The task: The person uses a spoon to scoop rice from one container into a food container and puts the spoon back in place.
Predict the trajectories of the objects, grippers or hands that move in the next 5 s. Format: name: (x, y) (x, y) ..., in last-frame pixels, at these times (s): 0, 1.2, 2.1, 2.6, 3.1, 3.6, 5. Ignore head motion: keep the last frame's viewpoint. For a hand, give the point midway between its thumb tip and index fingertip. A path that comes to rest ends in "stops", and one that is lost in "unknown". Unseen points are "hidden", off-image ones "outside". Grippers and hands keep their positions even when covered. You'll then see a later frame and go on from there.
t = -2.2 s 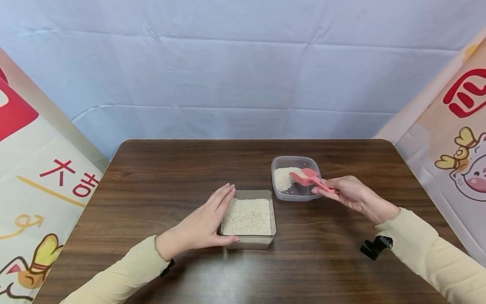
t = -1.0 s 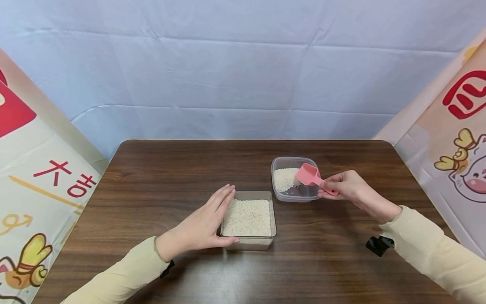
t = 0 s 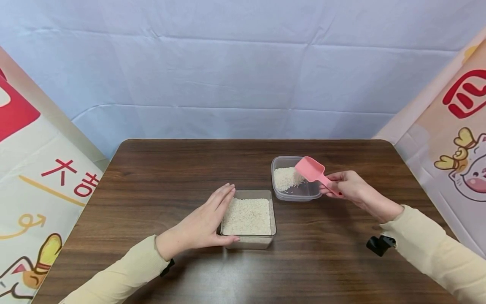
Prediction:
pink plastic scoop: (316, 173) (316, 166) (312, 164) (308, 167) (304, 171) (300, 176) (288, 197)
right hand: (331, 182) (330, 179) (329, 177) (328, 180) (324, 182) (320, 187) (311, 208)

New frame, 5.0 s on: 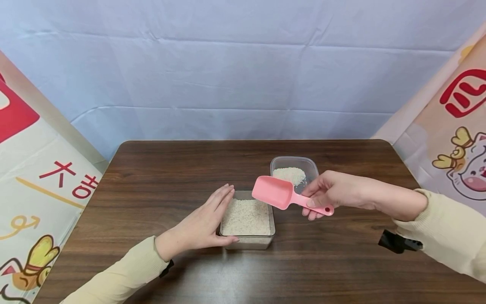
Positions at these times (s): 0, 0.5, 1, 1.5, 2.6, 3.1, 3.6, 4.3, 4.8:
pink plastic scoop: (286, 196) (283, 201) (278, 209) (276, 211) (266, 215) (264, 216) (261, 217) stops
right hand: (308, 207) (306, 213) (301, 219) (295, 220) (282, 223) (278, 223) (276, 224) stops

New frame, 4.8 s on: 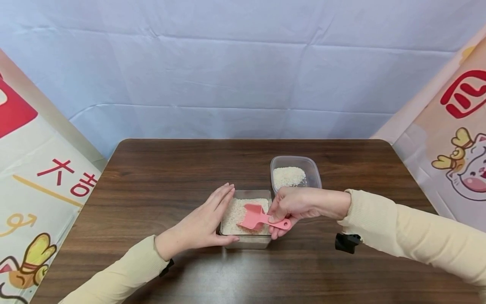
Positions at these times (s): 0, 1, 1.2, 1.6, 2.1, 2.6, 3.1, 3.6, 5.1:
pink plastic scoop: (260, 218) (256, 216) (256, 216) (254, 216) (253, 215) (252, 215) stops
right hand: (273, 224) (269, 223) (269, 223) (266, 223) (266, 223) (265, 222) (265, 223) (261, 221) (266, 217)

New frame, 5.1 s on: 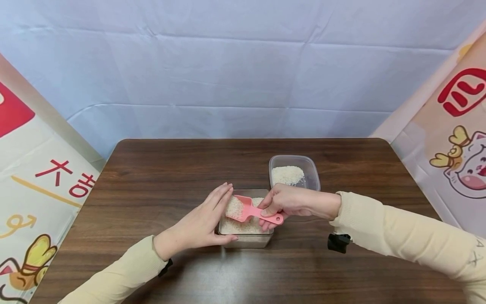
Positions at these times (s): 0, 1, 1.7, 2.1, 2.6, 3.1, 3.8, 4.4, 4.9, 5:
pink plastic scoop: (249, 210) (251, 208) (255, 208) (258, 209) (261, 209) (264, 208) (271, 199) (277, 189) (283, 184) (284, 183)
right hand: (263, 216) (268, 214) (274, 216) (277, 216) (280, 218) (285, 217) (292, 210) (296, 202) (300, 196) (301, 195)

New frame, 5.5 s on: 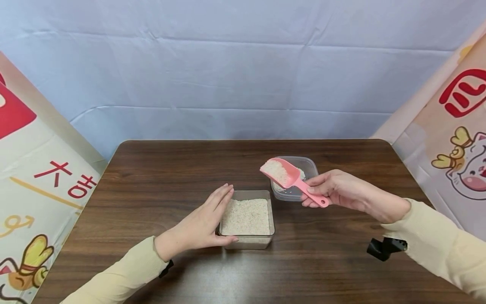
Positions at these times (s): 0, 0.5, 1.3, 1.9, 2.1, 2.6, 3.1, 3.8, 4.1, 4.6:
pink plastic scoop: (290, 178) (295, 178) (301, 178) (300, 180) (299, 179) (298, 180) (298, 183) stops

